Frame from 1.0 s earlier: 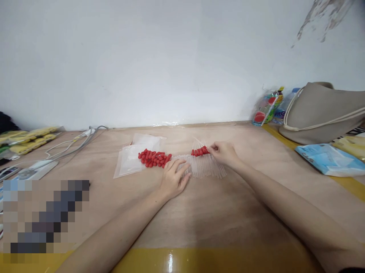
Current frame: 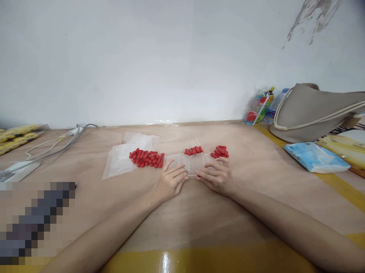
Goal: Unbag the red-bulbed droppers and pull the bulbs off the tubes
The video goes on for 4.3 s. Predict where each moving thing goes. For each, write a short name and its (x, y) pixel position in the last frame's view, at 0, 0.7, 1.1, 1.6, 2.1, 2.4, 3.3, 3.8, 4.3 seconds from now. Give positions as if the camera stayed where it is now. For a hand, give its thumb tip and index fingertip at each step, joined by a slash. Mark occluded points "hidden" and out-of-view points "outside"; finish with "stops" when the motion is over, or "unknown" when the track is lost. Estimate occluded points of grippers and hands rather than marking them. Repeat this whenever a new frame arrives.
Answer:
red dropper bulb: (199, 177) (202, 176) (213, 159) (223, 139) (224, 144) (223, 147) stops
clear dropper tube: (192, 177) (192, 176) (179, 163) (192, 158) hidden hidden hidden hidden hidden
red dropper bulb: hidden hidden hidden hidden hidden (201, 150) (200, 149) (207, 157) (201, 174)
clear dropper tube: hidden hidden hidden hidden hidden (199, 143) (196, 144) (197, 149) (191, 174)
left hand: (186, 177)/(190, 177) (185, 178)/(188, 176) (174, 167)/(178, 166) (189, 163)/(193, 166) (203, 176)/(198, 174) (190, 181)/(188, 169) (197, 185)/(198, 169) (194, 179)/(193, 159) (187, 173)/(190, 173)
right hand: (199, 175)/(197, 173) (206, 173)/(199, 174) (213, 160)/(211, 158) (223, 140)/(223, 139) (222, 144)/(222, 145) (217, 141)/(217, 143) (198, 146)/(199, 150) (209, 159)/(208, 158) (198, 176)/(195, 168)

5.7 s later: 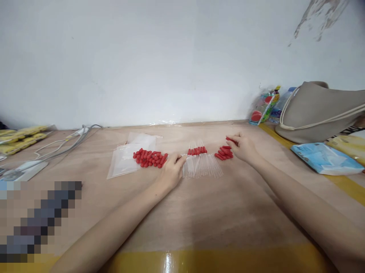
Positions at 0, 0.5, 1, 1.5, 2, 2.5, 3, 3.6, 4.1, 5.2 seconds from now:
clear dropper tube: (184, 156) (197, 162) hidden hidden hidden hidden hidden hidden hidden hidden
red dropper bulb: (205, 149) (205, 149) (205, 149) (205, 150) (206, 142) (201, 176) hidden hidden (214, 172) (220, 152)
clear dropper tube: hidden hidden (202, 143) (202, 144) (197, 133) (193, 176) (194, 181) (195, 183) (185, 173) (196, 161)
left hand: (183, 162)/(189, 158) (199, 170)/(200, 170) (199, 181)/(201, 167) (202, 180)/(201, 167) (194, 176)/(194, 162) (189, 180)/(193, 175) (190, 182)/(194, 181) (188, 185)/(193, 183) (180, 178)/(185, 176) (205, 173)/(203, 167)
right hand: (228, 142)/(224, 139) (224, 142)/(225, 143) (219, 143)/(221, 145) (205, 149)/(207, 151) (206, 143)/(207, 143) (204, 176)/(198, 173) (200, 182)/(195, 180) (205, 186)/(198, 184) (213, 173)/(209, 170) (219, 155)/(219, 156)

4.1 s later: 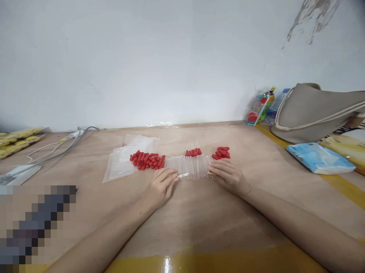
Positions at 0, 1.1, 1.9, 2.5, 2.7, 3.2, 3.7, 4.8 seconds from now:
red dropper bulb: (212, 174) (217, 153) hidden hidden hidden hidden hidden hidden
clear dropper tube: (182, 175) (193, 163) hidden hidden hidden hidden hidden hidden
red dropper bulb: (187, 154) (187, 154) (190, 151) (183, 176) (183, 179) (184, 183) (184, 186) hidden
clear dropper tube: hidden (187, 146) (190, 143) (192, 175) (191, 178) (189, 183) stops
left hand: (178, 180)/(182, 178) (203, 174)/(200, 168) (193, 148)/(191, 153) (178, 179)/(179, 176) (184, 183)/(186, 176) (184, 183)/(185, 184) stops
right hand: (211, 174)/(206, 171) (216, 156)/(216, 157) (217, 152)/(217, 153) (196, 177)/(192, 172) (194, 178)/(194, 178) (192, 185)/(192, 184) (193, 189)/(193, 188) (194, 188)/(191, 185)

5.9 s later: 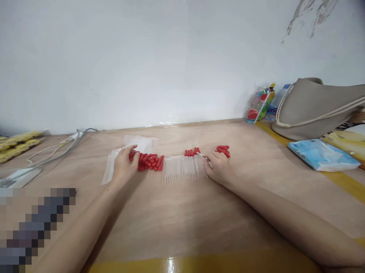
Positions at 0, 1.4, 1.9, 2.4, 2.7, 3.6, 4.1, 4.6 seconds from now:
red dropper bulb: (189, 153) (190, 151) (188, 149) (196, 173) (196, 175) (198, 182) (206, 174) (229, 138)
clear dropper tube: hidden hidden (187, 143) (201, 153) (192, 169) (191, 182) (187, 177) (192, 158)
left hand: (138, 153)/(138, 146) (195, 153)/(188, 154) (190, 147)/(187, 152) (193, 175)/(192, 176) (188, 173)/(192, 164) (186, 183)/(188, 183) (180, 178)/(183, 179) (192, 164)/(198, 160)
right hand: (207, 160)/(203, 159) (210, 157)/(210, 157) (209, 157)/(209, 159) (196, 163)/(196, 173) (199, 167)/(197, 167) (199, 180)/(197, 179) (209, 169)/(204, 170) (228, 139)/(230, 134)

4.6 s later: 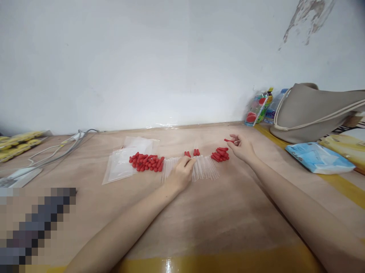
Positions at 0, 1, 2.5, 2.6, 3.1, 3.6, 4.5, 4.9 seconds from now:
red dropper bulb: (228, 140) (223, 147) hidden hidden hidden hidden hidden hidden
red dropper bulb: (195, 152) (195, 152) (200, 177) (198, 178) (204, 177) (211, 175) (228, 137) (224, 143)
clear dropper tube: (195, 146) (195, 146) (192, 179) (192, 179) (192, 184) (182, 178) (194, 164) hidden
left hand: (192, 165)/(198, 162) (188, 186)/(190, 178) (186, 182)/(190, 176) (186, 181)/(190, 177) (188, 185)/(190, 184) (178, 182)/(181, 179) (196, 170)/(199, 170) (199, 182)/(199, 174)
right hand: (227, 141)/(229, 136) (219, 144)/(220, 146) (203, 178)/(199, 176) (200, 179)/(196, 176) (198, 185)/(194, 182) (211, 176)/(206, 173) (228, 139)/(229, 137) (223, 143)/(225, 144)

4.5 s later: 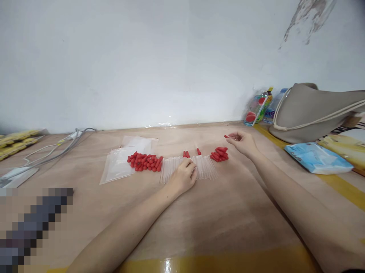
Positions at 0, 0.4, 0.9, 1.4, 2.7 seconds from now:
red dropper bulb: (228, 136) (224, 143) (222, 145) hidden (220, 146)
clear dropper with red bulb: (198, 149) (198, 149) (198, 149) (198, 149) (194, 185)
left hand: (195, 169)/(198, 169) (198, 182)/(198, 174) (187, 187)/(190, 182) stops
right hand: (227, 139)/(228, 137) (222, 142)/(224, 143) (222, 139)/(222, 144) (213, 142)/(214, 144) (199, 185)/(197, 182)

